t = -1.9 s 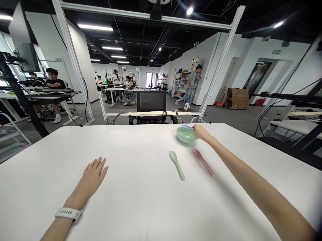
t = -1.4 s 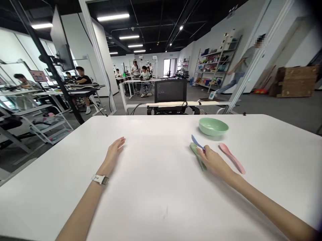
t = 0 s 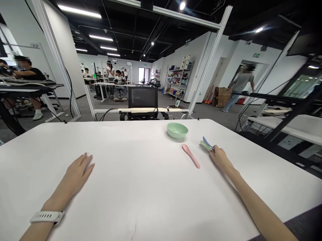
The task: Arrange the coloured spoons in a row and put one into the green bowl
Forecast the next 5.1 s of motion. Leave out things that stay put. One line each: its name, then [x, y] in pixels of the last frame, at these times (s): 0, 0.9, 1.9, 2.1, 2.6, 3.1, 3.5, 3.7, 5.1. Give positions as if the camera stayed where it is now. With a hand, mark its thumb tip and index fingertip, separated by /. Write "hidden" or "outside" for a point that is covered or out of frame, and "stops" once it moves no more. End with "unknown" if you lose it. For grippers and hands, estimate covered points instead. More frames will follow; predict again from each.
blue spoon: [209, 145] [215, 144] [170, 154] [167, 156] stops
right hand: [210, 151]/[213, 151] [210, 148]/[215, 150] [173, 154]/[172, 157] [168, 158]/[170, 159] [168, 158]/[169, 160] [167, 158]/[169, 160] [167, 158]/[168, 160] [167, 158]/[168, 160] [186, 142]/[182, 142]

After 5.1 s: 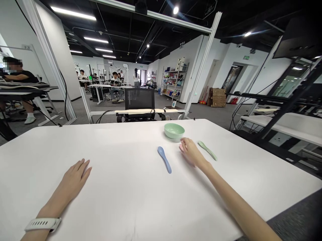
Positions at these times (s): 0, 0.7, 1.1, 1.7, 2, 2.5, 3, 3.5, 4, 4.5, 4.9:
blue spoon: [165, 159] [165, 159] [165, 159] [165, 159] [165, 159] [164, 154] [175, 130] [177, 133] stops
right hand: [183, 143]/[179, 143] [191, 150]/[185, 147] [190, 150]/[186, 147] [191, 149]/[186, 146] [180, 147]/[177, 145] [167, 156]/[163, 152] [177, 130]/[176, 130] [180, 128]/[178, 129] [189, 149]/[184, 146] [189, 149]/[184, 147] [187, 136]/[182, 134]

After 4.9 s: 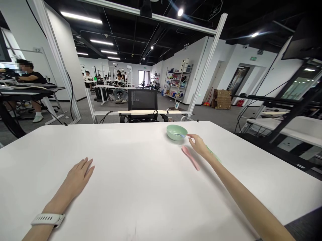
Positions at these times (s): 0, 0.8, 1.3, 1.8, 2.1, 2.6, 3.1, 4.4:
blue spoon: [182, 135] [177, 127] [162, 157] [163, 161] stops
green spoon: [212, 153] [212, 153] [212, 153] [212, 153] [212, 153] [196, 155] [195, 158] [192, 157]
pink spoon: [191, 157] [191, 157] [191, 157] [196, 154] [220, 144] [203, 151] [208, 150] [213, 150]
left hand: [92, 168]/[92, 160] [93, 168]/[92, 160] [93, 167]/[94, 160] [140, 164]/[145, 159] [185, 169]/[190, 166] [203, 171]/[193, 155] [205, 170]/[194, 154] [203, 168]/[196, 155]
right hand: [189, 138]/[185, 135] [178, 130]/[177, 129] [163, 160]/[160, 157] [188, 149]/[192, 158] [212, 146]/[213, 148] [192, 154]/[201, 157] [198, 153]/[201, 154] [213, 150]/[211, 151]

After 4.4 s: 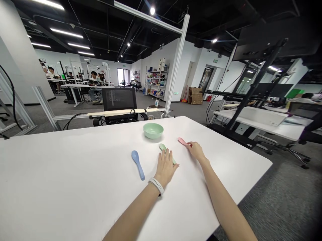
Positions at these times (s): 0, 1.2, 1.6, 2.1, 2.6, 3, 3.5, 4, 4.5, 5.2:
blue spoon: [138, 164] [138, 164] [138, 164] [138, 164] [138, 164] [138, 164] [138, 164] [150, 140] [155, 133] [159, 133]
left hand: [178, 164]/[172, 151] [171, 161]/[165, 148] [124, 171]/[124, 157] [30, 195]/[32, 183] [32, 195]/[38, 184] [32, 195]/[37, 184] [33, 195]/[37, 184] stops
right hand: [187, 144]/[186, 145] [180, 141]/[177, 139] [171, 146]/[167, 144] [171, 148]/[167, 147] [171, 147]/[167, 146] [171, 147]/[168, 146] [138, 156]/[141, 150] [149, 141]/[149, 136] [156, 132]/[156, 129] [172, 140]/[168, 138]

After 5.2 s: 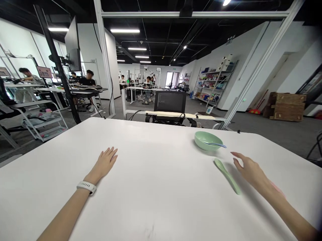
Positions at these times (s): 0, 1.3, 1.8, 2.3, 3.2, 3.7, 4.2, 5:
blue spoon: [215, 144] [210, 142] [232, 143] [225, 173] [195, 170] [228, 168] [226, 172] [227, 172]
green spoon: [227, 175] [227, 175] [227, 175] [222, 168] [195, 167] stops
right hand: [234, 158]/[227, 154] [214, 143]/[211, 144] [237, 146]/[231, 145] [224, 174]/[227, 179] [196, 171]/[198, 169] [226, 171]/[227, 174] [223, 172]/[224, 172] [224, 172]/[224, 171]

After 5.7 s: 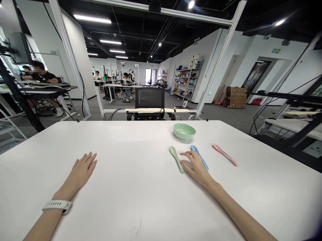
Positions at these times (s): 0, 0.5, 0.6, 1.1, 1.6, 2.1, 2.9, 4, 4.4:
right hand: [182, 160]/[179, 155] [181, 162]/[178, 157] [181, 162]/[178, 157] [185, 158]/[181, 154] [203, 153]/[198, 150] [203, 153]/[198, 151] [184, 159]/[179, 157] [183, 161]/[178, 163] [183, 162]/[178, 163]

